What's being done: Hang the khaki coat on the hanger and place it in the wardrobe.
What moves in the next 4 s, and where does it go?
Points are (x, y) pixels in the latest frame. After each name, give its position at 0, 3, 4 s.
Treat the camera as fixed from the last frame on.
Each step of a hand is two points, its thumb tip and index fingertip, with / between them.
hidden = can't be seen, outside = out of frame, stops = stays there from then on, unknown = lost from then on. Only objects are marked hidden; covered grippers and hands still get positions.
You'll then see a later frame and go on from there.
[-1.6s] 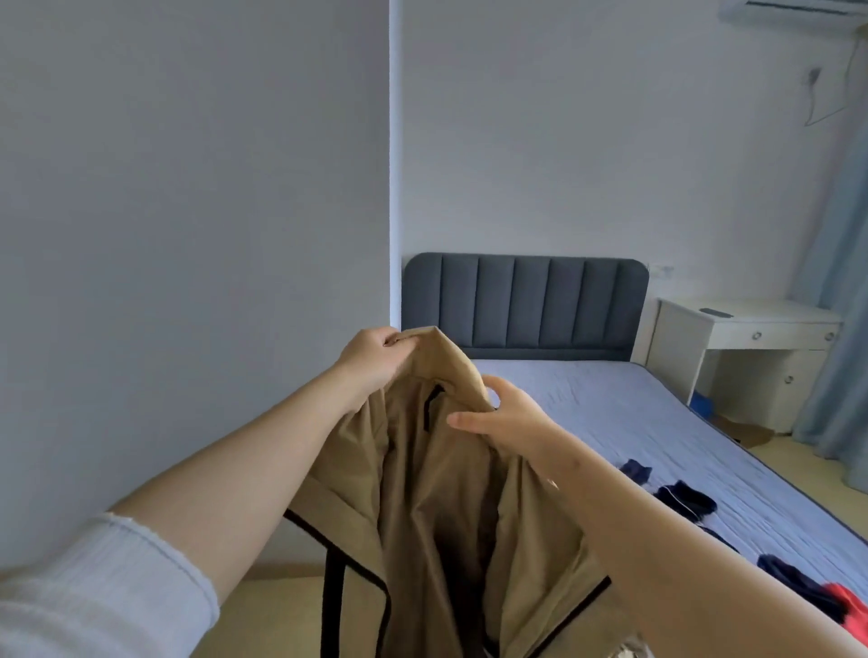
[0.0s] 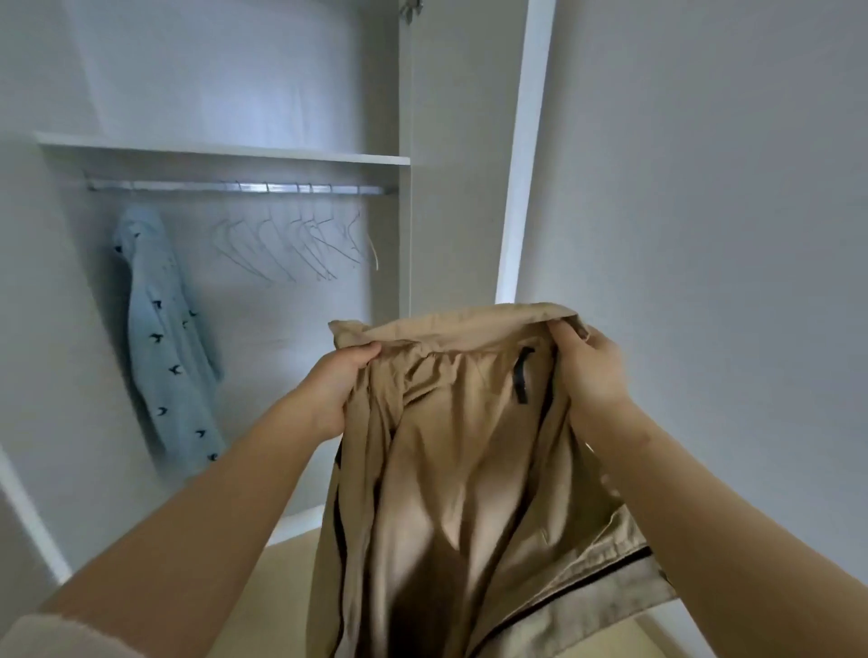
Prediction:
khaki and black coat: (468, 488) (189, 317) (239, 331)
white wire hanger: (239, 248) (220, 246) (282, 255)
left hand: (382, 344)/(399, 355) (174, 237)/(187, 248) (195, 235)/(201, 248)
right hand: (552, 317)/(545, 341) (249, 282)/(265, 282) (290, 242)/(281, 245)

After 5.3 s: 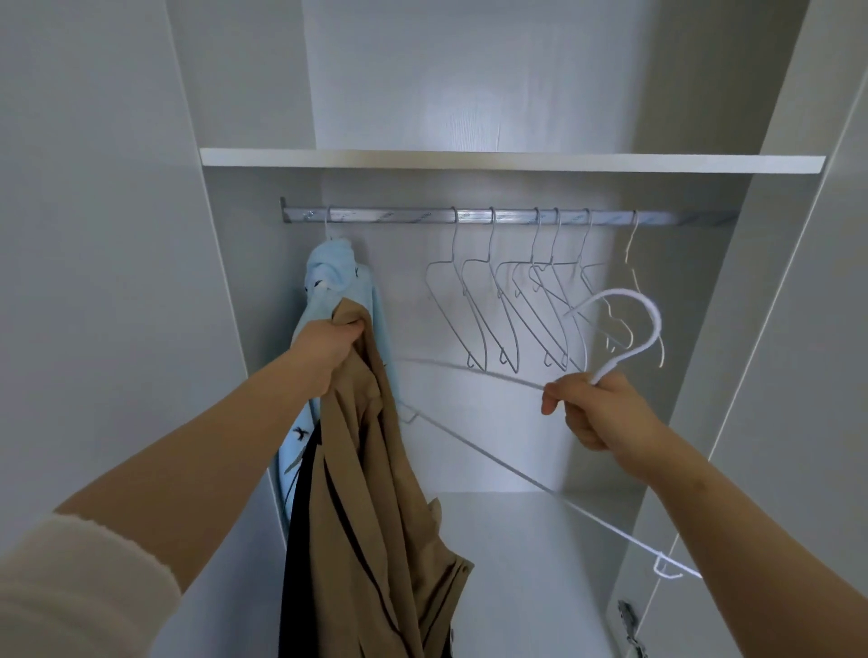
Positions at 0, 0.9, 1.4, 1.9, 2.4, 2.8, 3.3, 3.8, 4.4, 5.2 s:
khaki and black coat: (364, 509) (380, 513) (415, 507) (417, 481) (415, 439) (392, 431) (406, 475) (458, 496) (472, 485) (468, 490)
white wire hanger: (563, 434) (600, 440) (503, 464) (539, 403) (502, 271) (480, 265) (439, 358) (474, 413) (494, 324) (473, 319)
left hand: (362, 317)/(354, 331) (403, 314)/(400, 330) (484, 318)/(504, 325) (477, 357)/(472, 326) (439, 233)/(428, 216) (424, 220)/(414, 217) (351, 303)/(343, 287) (419, 346)/(421, 351) (428, 313)/(414, 324) (457, 338)/(457, 330)
right hand: (549, 391)/(553, 415) (582, 391)/(599, 415) (471, 417)/(468, 436) (523, 352)/(523, 372) (486, 423)/(515, 399) (470, 497)/(463, 464) (547, 364)/(550, 379) (531, 346)/(526, 359) (520, 366)/(547, 392) (517, 341)/(536, 382)

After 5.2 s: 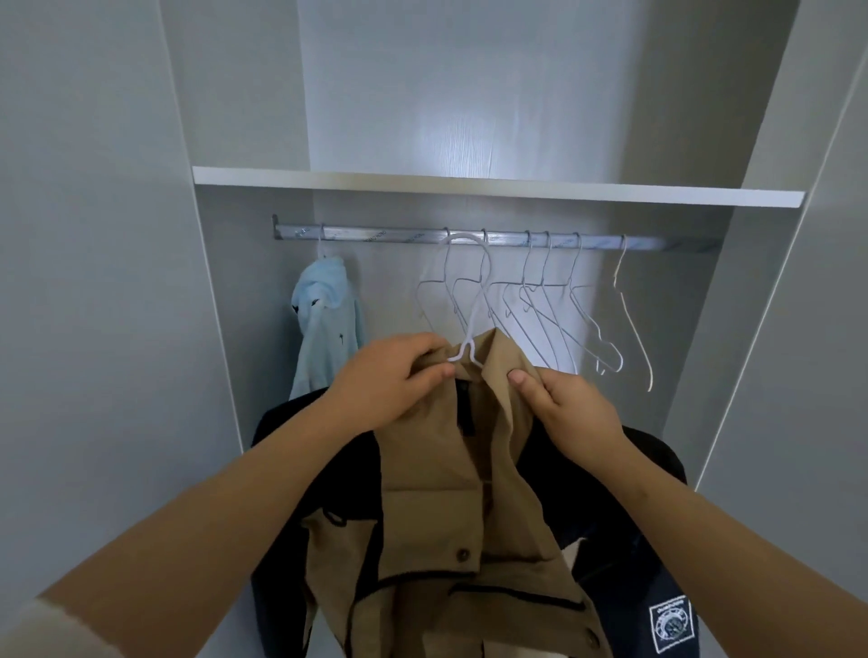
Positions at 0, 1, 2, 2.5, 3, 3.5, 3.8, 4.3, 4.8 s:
khaki and black coat: (461, 522) (466, 521) (474, 523) (432, 456) (400, 382) (398, 399) (394, 413) (377, 419) (377, 419)
white wire hanger: (468, 346) (473, 343) (493, 373) (418, 286) (393, 218) (381, 238) (381, 239) (381, 239) hidden
left hand: (451, 364)/(451, 355) (444, 355)/(416, 382) (399, 383)/(410, 383) (354, 330)/(362, 333) (346, 275)/(354, 274) (349, 303)/(352, 300) (357, 322)/(364, 321) (392, 440)/(401, 439) outside
right hand: (511, 368)/(531, 409) (520, 362)/(544, 404) (526, 419)/(525, 448) (426, 344)/(418, 363) (391, 276)/(388, 287) (379, 303)/(382, 313) (391, 332)/(387, 326) (424, 446)/(416, 450) outside

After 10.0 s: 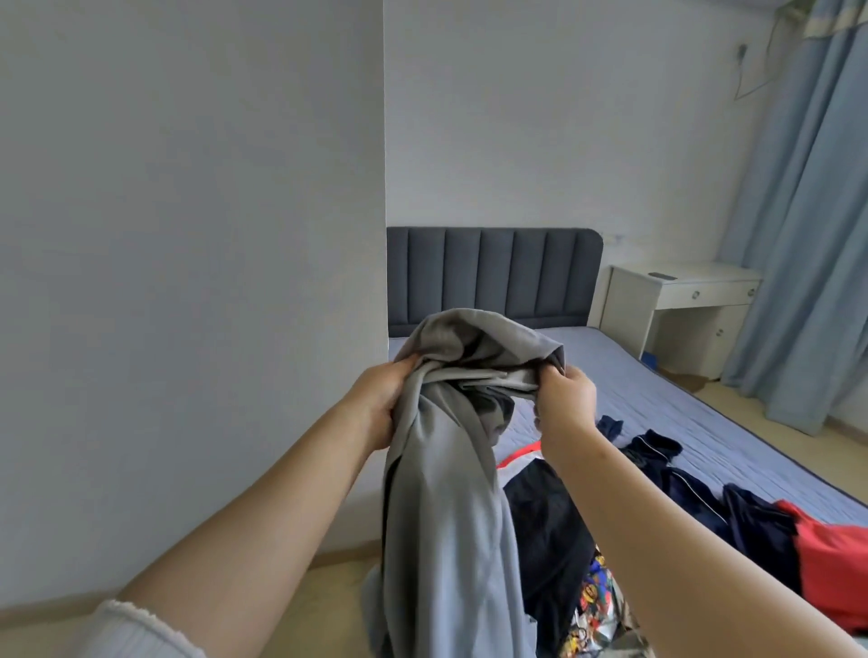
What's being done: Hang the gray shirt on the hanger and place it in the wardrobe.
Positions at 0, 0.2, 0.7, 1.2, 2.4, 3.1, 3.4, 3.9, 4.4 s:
gray shirt: (454, 482) (446, 486) (424, 503) (294, 534) outside hidden hidden hidden hidden
left hand: (431, 354)/(442, 364) (432, 365)/(441, 366) (401, 365)/(412, 371) (302, 397)/(301, 371) outside unknown
right hand: (544, 371)/(546, 379) (496, 382)/(522, 334) (438, 375)/(414, 374) (289, 337)/(273, 343) outside unknown

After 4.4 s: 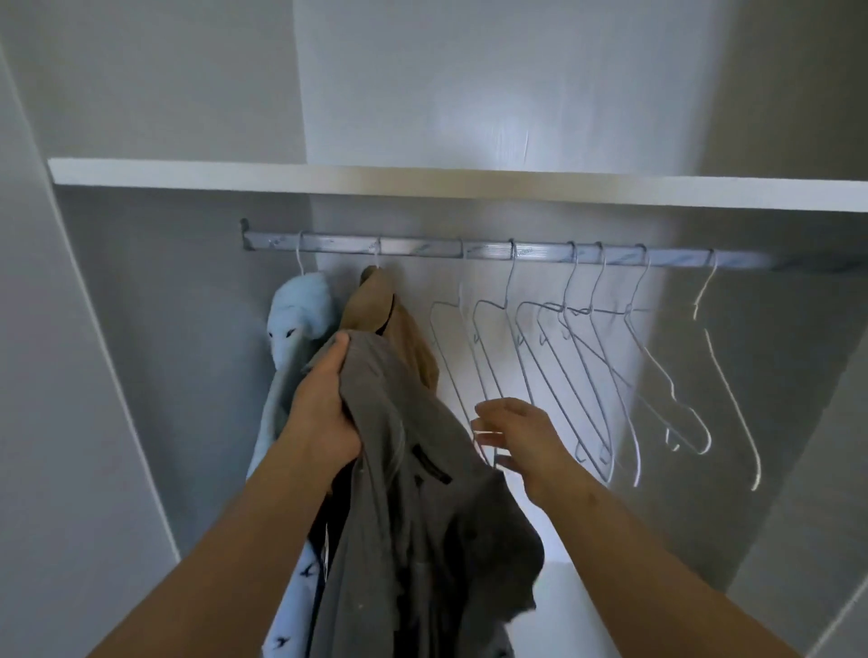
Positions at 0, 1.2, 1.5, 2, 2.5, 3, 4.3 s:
gray shirt: (420, 509) (333, 578) (339, 654) outside outside outside outside
white wire hanger: (461, 355) (443, 405) (432, 479) (485, 533) (547, 612) (614, 652) (603, 635)
left hand: (346, 340)/(386, 342) (322, 374)/(354, 392) (384, 401)/(420, 438) (465, 448)/(473, 474) (517, 534)/(504, 517) (402, 404)/(388, 402) (551, 534)/(532, 495)
right hand: (477, 409)/(474, 411) (451, 434)/(444, 448) (453, 536)/(442, 558) (540, 639)/outside (590, 530)/(566, 553) (671, 596)/outside (584, 515)/(615, 564)

